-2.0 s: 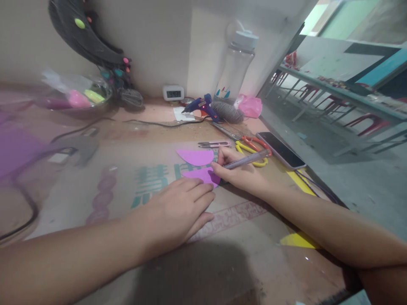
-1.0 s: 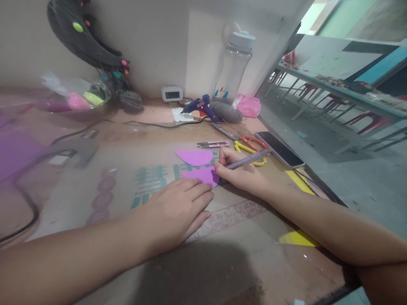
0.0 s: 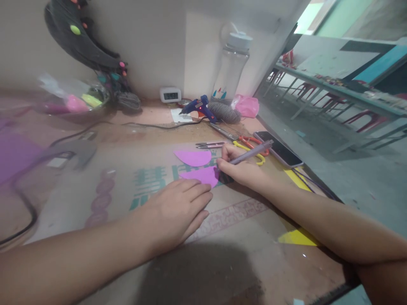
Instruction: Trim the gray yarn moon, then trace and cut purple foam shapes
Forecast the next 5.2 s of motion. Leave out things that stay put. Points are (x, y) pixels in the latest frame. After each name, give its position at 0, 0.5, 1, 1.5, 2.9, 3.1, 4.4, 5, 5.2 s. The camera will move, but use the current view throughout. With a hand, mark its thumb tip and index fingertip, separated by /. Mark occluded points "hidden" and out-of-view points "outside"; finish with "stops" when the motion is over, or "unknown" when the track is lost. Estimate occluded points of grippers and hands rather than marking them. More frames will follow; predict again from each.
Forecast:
lavender pen: (248, 154) (246, 159) (245, 156) (254, 151) (204, 164) (201, 169) (205, 142) (189, 143) (188, 149)
purple foam wing shape: (194, 158) (194, 158) (194, 158) (194, 158) (195, 156) (193, 158) (189, 169) stops
left hand: (207, 211)/(212, 198) (208, 212)/(213, 198) (207, 212)/(212, 199) (206, 213)/(205, 209) (189, 161)/(187, 153) (190, 162)/(187, 158) (185, 124)/(199, 138) (175, 111)/(184, 136) (176, 114)/(178, 138)
right hand: (217, 161)/(228, 164) (216, 164)/(226, 166) (215, 166)/(227, 168) (220, 147)/(229, 154) (211, 161)/(204, 158) (209, 167)/(204, 162) (216, 156)/(209, 156) (210, 169)/(198, 149) (206, 178)/(194, 157)

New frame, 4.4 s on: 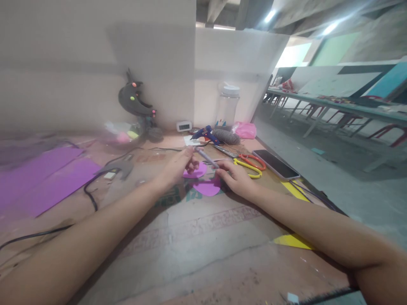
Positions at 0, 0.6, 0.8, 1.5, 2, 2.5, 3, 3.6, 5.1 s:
lavender pen: (207, 158) (196, 159) (195, 164) (198, 163) (197, 170) (198, 163) (198, 163) (199, 161) (208, 177)
left hand: (193, 147)/(204, 156) (187, 139)/(192, 154) (187, 141)/(188, 156) (189, 146)/(193, 155) (188, 150)/(189, 160) (188, 144)/(196, 156) (189, 143)/(195, 160) (194, 143)/(203, 162) (193, 171)/(194, 166)
right hand: (216, 169)/(212, 170) (213, 180)/(203, 164) (209, 187)/(200, 170) (211, 186)/(203, 173) (212, 189)/(201, 182) (211, 189)/(203, 183) (211, 188)/(203, 183) (212, 187)/(205, 179) (247, 176)/(240, 159)

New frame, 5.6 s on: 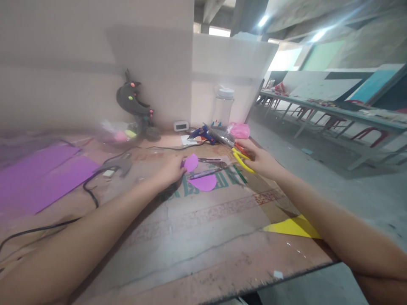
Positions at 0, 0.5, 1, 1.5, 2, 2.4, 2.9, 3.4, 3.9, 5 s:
lavender pen: (205, 174) (205, 174) (205, 174) (205, 174) (205, 174) (211, 172) (244, 165) (232, 190) (231, 190) (244, 178)
purple foam wing shape: (191, 164) (203, 150) (202, 148) (204, 158) (196, 189) (201, 198) (204, 195) (201, 190) (201, 190) (207, 197)
scissors with yellow and red handles: (238, 158) (247, 151) (237, 169) (234, 176) (240, 157) (239, 162) stops
left hand: (190, 167)/(189, 161) (199, 156)/(198, 161) (200, 154)/(203, 150) (208, 152)/(207, 161) (199, 183)/(197, 185) (199, 196)/(200, 192) (204, 185)/(198, 187) (237, 230)/(238, 219) (228, 221)/(226, 222) (202, 188)/(200, 188)

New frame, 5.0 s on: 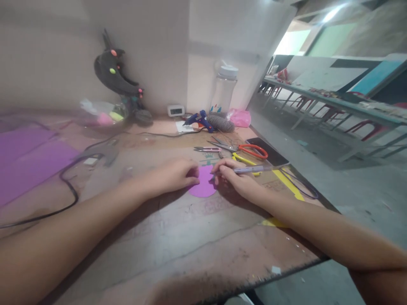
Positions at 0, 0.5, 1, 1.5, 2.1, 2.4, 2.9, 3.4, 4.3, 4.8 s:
lavender pen: (248, 169) (221, 172) (220, 173) (224, 172) (233, 183) (236, 185) (232, 176) (229, 168) (177, 150) (177, 150)
purple foam wing shape: (203, 188) (202, 189) (202, 189) (202, 189) (205, 188) (198, 173) (198, 173) (198, 173) (206, 187) (205, 186)
left hand: (198, 178)/(196, 179) (197, 182)/(197, 183) (196, 182)/(196, 184) (198, 182)/(196, 184) (205, 179)/(202, 182) (229, 221)/(231, 201) (223, 208)/(225, 197) (220, 204)/(219, 202) (199, 187)/(193, 177) (203, 199)/(199, 188)
right hand: (217, 166)/(214, 174) (208, 179)/(220, 183) (208, 181)/(219, 183) (209, 181)/(219, 183) (217, 167)/(213, 166) (218, 169)/(215, 160) (224, 158)/(222, 141) (222, 158)/(218, 147) (242, 162)/(235, 149) (229, 152)/(230, 139)

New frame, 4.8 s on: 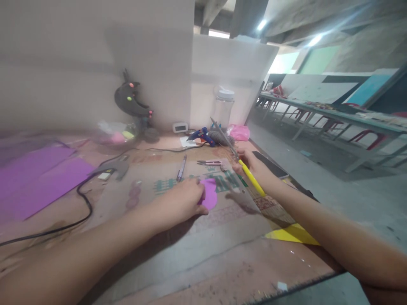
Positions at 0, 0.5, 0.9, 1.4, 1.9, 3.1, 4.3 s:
purple foam wing shape: (209, 198) (209, 199) (210, 202) (206, 179) (188, 142) (191, 151) (196, 151)
purple foam wing shape: (209, 183) (209, 183) (209, 183) (213, 164) (204, 185) stops
scissors with yellow and red handles: (238, 158) (221, 157) (224, 161) (228, 156) (224, 164) (222, 173) (223, 172)
left hand: (207, 211)/(203, 200) (201, 208)/(201, 204) (206, 209)/(207, 201) (204, 173)/(206, 173) (186, 147)/(185, 153) (196, 146)/(188, 163) (203, 148)/(197, 164)
right hand: (229, 166)/(230, 154) (210, 164)/(212, 154) (215, 170)/(214, 158) (215, 170)/(215, 156) (218, 170)/(215, 167) (215, 179)/(212, 176) (217, 177)/(213, 175)

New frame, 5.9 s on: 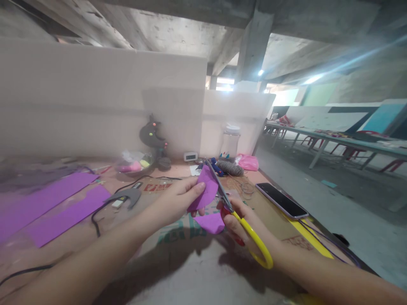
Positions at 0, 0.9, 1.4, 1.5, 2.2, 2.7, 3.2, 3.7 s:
purple foam wing shape: (205, 189) (211, 198) (208, 199) (207, 199) (200, 192) (197, 189) (195, 183) (197, 187)
left hand: (212, 184)/(206, 198) (215, 194)/(207, 211) (211, 193)/(207, 206) (210, 194)/(204, 206) (204, 193)/(195, 200) (196, 188)/(191, 192) (192, 189)/(184, 194) (192, 193)/(183, 195)
right hand: (223, 216)/(218, 210) (229, 221)/(215, 206) (228, 219)/(217, 209) (226, 219)/(218, 211) (225, 217)/(218, 210) stops

